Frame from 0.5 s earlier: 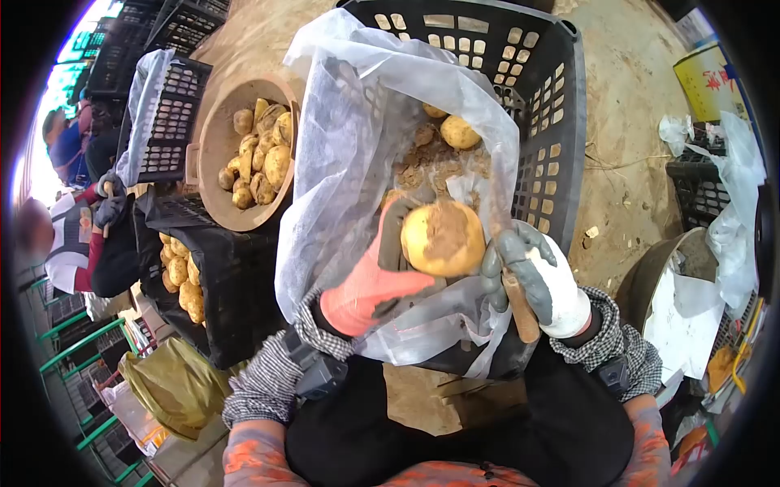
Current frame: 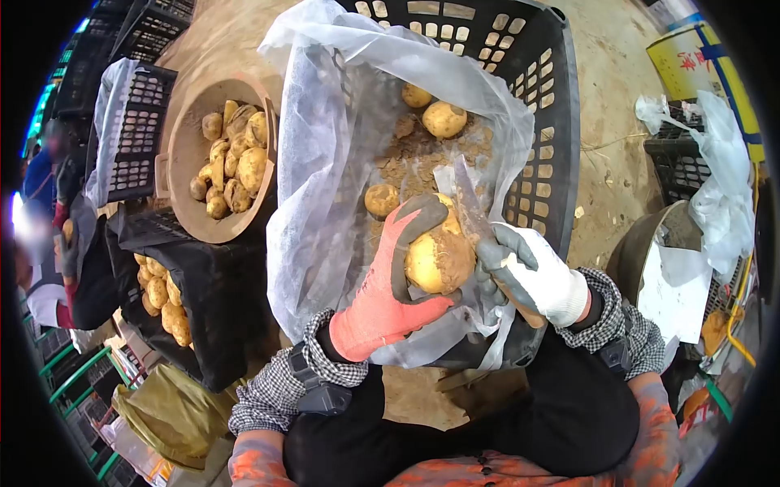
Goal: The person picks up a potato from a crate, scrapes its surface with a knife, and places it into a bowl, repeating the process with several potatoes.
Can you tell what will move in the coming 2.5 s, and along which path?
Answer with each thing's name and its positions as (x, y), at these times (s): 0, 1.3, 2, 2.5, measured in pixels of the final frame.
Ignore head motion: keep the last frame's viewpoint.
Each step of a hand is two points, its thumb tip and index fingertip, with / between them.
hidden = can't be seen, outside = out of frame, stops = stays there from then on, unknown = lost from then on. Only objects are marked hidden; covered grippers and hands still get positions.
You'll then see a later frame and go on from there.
large muddy yellow potato: (439, 261) (430, 250) (432, 241) (433, 232)
knife with wooden handle: (485, 243) (470, 249) (482, 241) (482, 239)
left hand: (447, 302)/(439, 212) (433, 284)/(400, 195) (413, 234)/(419, 198) (438, 269)/(413, 187)
right hand: (487, 260)/(481, 266) (481, 275)/(467, 268) (483, 251)/(480, 269) (484, 251)/(479, 265)

